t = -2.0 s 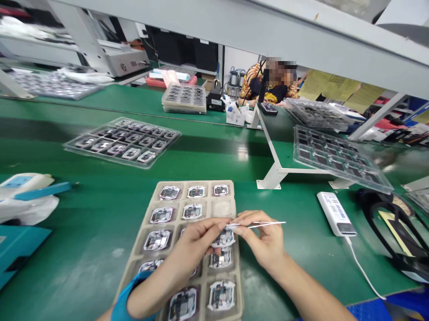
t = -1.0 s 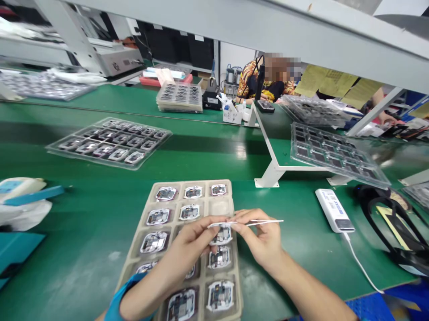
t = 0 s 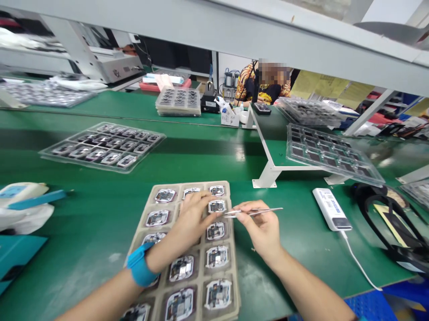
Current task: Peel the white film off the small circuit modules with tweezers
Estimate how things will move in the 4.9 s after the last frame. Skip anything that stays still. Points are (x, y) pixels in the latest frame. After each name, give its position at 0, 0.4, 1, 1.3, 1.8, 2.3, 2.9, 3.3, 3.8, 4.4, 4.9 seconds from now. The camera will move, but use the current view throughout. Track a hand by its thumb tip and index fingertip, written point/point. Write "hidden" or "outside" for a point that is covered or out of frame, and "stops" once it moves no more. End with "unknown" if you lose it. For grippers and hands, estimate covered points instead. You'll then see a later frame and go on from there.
metal tweezers: (253, 211) (256, 213) (253, 217) (251, 218) (252, 234) (251, 225) (249, 222) (249, 226) (250, 225) (255, 214) (256, 216)
left hand: (218, 211)/(220, 201) (212, 228)/(211, 225) (228, 227)/(228, 217) (221, 223)/(228, 219) (224, 222)/(219, 232) (222, 224)/(222, 229) (225, 224)/(222, 229) (224, 225)/(222, 232) (222, 230)/(224, 227) (224, 240)/(222, 222) (217, 235)/(221, 227)
right hand: (237, 214)/(240, 212) (238, 215)/(241, 213) (236, 218)/(241, 218) (232, 221)/(236, 220) (226, 237)/(230, 238) (230, 229)/(234, 229) (226, 230)/(230, 227) (227, 229)/(229, 230) (228, 227)/(231, 228) (237, 216)/(241, 214) (239, 217)/(242, 215)

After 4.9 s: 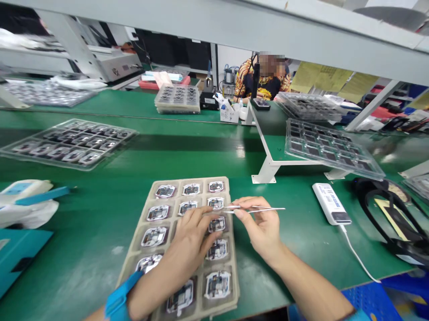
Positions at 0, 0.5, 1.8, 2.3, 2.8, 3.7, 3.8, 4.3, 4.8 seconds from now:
metal tweezers: (253, 210) (253, 210) (254, 212) (248, 210) (248, 214) (247, 225) (250, 220) (247, 215) (247, 218)
small white-rimmed circuit module: (217, 250) (217, 250) (220, 225) (219, 228) (218, 229) (213, 231) stops
left hand: (216, 229)/(220, 222) (208, 246)/(207, 243) (226, 221)/(229, 211) (221, 214)/(229, 214) (222, 213)/(228, 212) (221, 215)/(224, 220) stops
right hand: (236, 211)/(239, 209) (235, 212)/(239, 208) (236, 213)/(240, 213) (230, 213)/(235, 213) (229, 218)/(232, 219) (225, 228)/(227, 232) (226, 223)/(230, 225) (224, 223)/(229, 221) (225, 222)/(227, 225)

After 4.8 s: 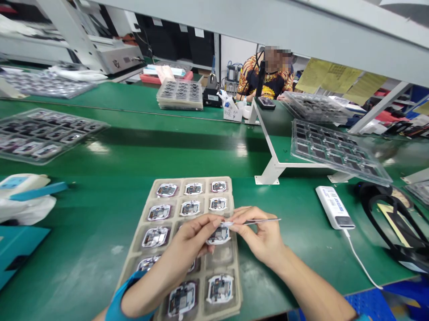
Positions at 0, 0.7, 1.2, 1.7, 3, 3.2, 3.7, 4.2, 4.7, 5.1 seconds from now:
metal tweezers: (253, 222) (257, 225) (253, 212) (257, 210) (266, 216) (266, 232) (264, 229) (261, 221) (263, 220) (257, 214)
small white-rimmed circuit module: (219, 234) (219, 231) (220, 232) (220, 254) (218, 257) stops
small white-rimmed circuit module: (220, 287) (220, 287) (220, 287) (220, 287) (216, 237) (225, 233) stops
left hand: (226, 219)/(228, 221) (226, 222)/(226, 221) (225, 244)/(224, 224) (217, 260)/(226, 245) (223, 238)/(224, 244) (236, 226)/(234, 220) (235, 230)/(235, 223) (222, 220)/(230, 214) (225, 222)/(232, 212) (223, 216)/(230, 213)
right hand: (231, 225)/(234, 229) (232, 226)/(234, 228) (234, 217)/(238, 214) (237, 214)/(241, 211) (252, 218)/(254, 215) (246, 237)/(250, 231) (238, 226)/(240, 229) (239, 222)/(243, 222) (241, 218)/(244, 219) (237, 217)/(241, 216)

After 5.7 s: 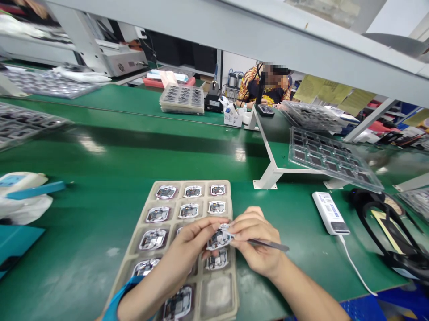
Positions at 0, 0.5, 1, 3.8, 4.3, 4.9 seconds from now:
metal tweezers: (260, 242) (261, 256) (256, 222) hidden (250, 214) (252, 221)
small white-rimmed circuit module: (220, 237) (219, 238) (221, 237) hidden hidden (215, 296)
right hand: (233, 241)/(233, 244) (233, 252)/(224, 258) (233, 226)/(237, 227) unknown

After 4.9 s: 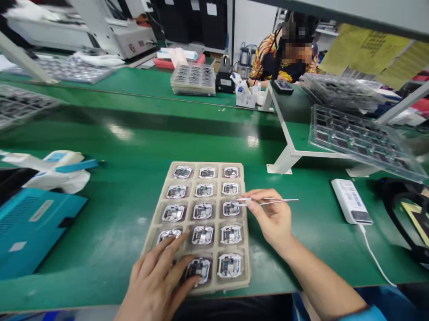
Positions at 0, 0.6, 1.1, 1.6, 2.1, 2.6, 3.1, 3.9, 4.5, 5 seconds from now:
metal tweezers: (267, 202) (273, 193) (270, 195) (268, 195) (267, 210) (267, 201) (265, 200) (267, 201) (266, 204) (264, 201)
small white-rimmed circuit module: (198, 270) (212, 233) (243, 204) (239, 209) (231, 212) (233, 211) (232, 210) (233, 209) (233, 209) (194, 250)
left hand: (199, 274)/(194, 258) (216, 231)/(217, 230) (245, 197)/(249, 194) (246, 197)/(248, 199) (240, 199)/(240, 203) (240, 201)/(243, 203) (241, 200)/(242, 205) (240, 205)/(241, 203) (239, 210)/(240, 201) (196, 255)/(200, 235)
right hand: (249, 203)/(252, 201) (261, 191)/(262, 189) (251, 193)/(254, 192) (248, 195)/(252, 196) (244, 211)/(246, 212) (247, 203)/(250, 203) (244, 204)/(249, 203) (247, 200)/(249, 202) (244, 205)/(246, 206) (246, 204)/(249, 203)

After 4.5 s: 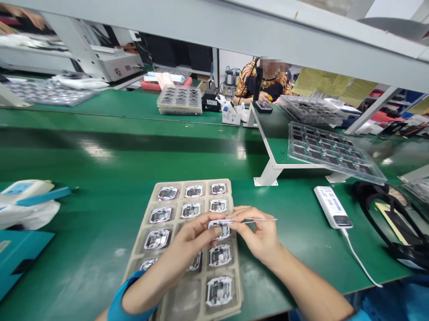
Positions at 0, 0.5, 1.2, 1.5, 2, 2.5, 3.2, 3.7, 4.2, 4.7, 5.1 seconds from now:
metal tweezers: (251, 220) (249, 218) (248, 218) (248, 217) (253, 215) (251, 218) (253, 237) (249, 224) (249, 221) (250, 220) (250, 231)
small white-rimmed circuit module: (219, 229) (180, 280) (179, 300) stops
small white-rimmed circuit module: (192, 261) (192, 261) (192, 261) (189, 262) (213, 232) (221, 235) (213, 239) (214, 237) (212, 235) stops
left hand: (226, 229)/(227, 219) (182, 286)/(187, 262) (180, 264)/(179, 257) (185, 263)/(179, 265) (216, 225)/(218, 225) (221, 222)/(229, 216) (218, 223)/(226, 223) (221, 224)/(226, 225) (222, 224)/(225, 227) (223, 228)/(225, 224) (221, 226)/(223, 224)
right hand: (230, 223)/(232, 224) (232, 223)/(235, 220) (230, 224)/(234, 221) (229, 225)/(234, 221) (241, 216)/(245, 212) (232, 221)/(236, 219) (226, 239)/(226, 242) (228, 229)/(229, 230) (229, 226)/(231, 227) (228, 225)/(230, 226) (227, 231)/(226, 233)

